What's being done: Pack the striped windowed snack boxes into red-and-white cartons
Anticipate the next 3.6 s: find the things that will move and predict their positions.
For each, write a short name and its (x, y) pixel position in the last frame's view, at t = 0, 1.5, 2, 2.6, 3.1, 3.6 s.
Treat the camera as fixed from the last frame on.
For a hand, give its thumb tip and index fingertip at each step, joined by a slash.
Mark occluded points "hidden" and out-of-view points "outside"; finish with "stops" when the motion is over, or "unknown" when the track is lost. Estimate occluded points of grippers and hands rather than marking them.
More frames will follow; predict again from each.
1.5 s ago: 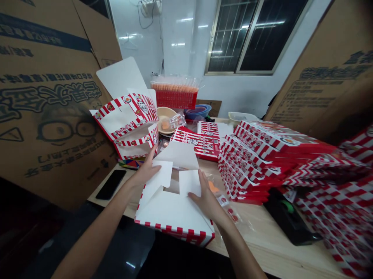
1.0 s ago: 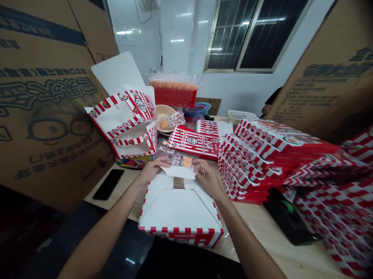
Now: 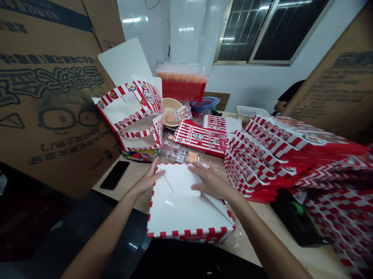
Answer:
red-and-white striped carton: (188, 203) (150, 235) (141, 200) (134, 173) (120, 169) (120, 169)
left hand: (165, 169)/(160, 158) (139, 186)/(146, 177) unknown
right hand: (192, 188)/(189, 167) (201, 271)/(190, 239) (188, 244)/(186, 219) (202, 211)/(202, 202) (209, 211)/(214, 202) (197, 206)/(211, 200)

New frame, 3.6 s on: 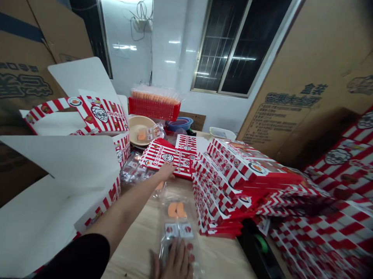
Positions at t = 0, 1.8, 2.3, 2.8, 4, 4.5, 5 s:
red-and-white striped carton: (166, 157) (131, 201) (148, 254) hidden hidden hidden hidden
left hand: (174, 175)/(175, 170) outside unknown
right hand: (153, 252)/(172, 239) (214, 194)/(200, 188) (225, 248)/(221, 243) (232, 245)/(240, 244) unknown

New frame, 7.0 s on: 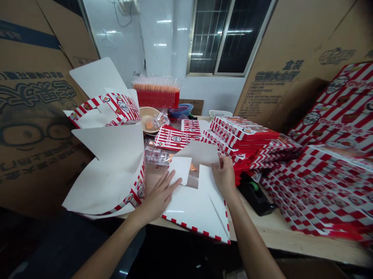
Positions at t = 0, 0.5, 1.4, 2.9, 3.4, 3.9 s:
red-and-white striped carton: (195, 198) (195, 201) (197, 202) (205, 223) (194, 232) (175, 251)
left hand: (169, 192)/(181, 181) (174, 189)/(178, 181) (172, 191)/(177, 182) (167, 189)/(167, 182) (136, 181)/(157, 183) (154, 226)/(160, 209)
right hand: (213, 165)/(215, 156) (201, 183)/(196, 175) (182, 184)/(185, 163) (209, 181)/(216, 163) (260, 214)/(248, 191) (217, 216)/(218, 239)

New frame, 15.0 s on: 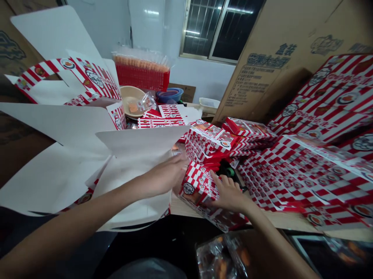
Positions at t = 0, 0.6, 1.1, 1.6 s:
red-and-white striped carton: (137, 182) (135, 173) (135, 188) (170, 214)
bunch of striped windowed snack boxes: (209, 194) (226, 201) (234, 127) (171, 183)
left hand: (186, 172)/(191, 168) (123, 150)/(125, 144) (125, 145)/(124, 148) (147, 153)/(150, 157)
right hand: (208, 201)/(210, 172) (237, 201)/(235, 171) (229, 170)/(226, 141) (189, 199)/(184, 157)

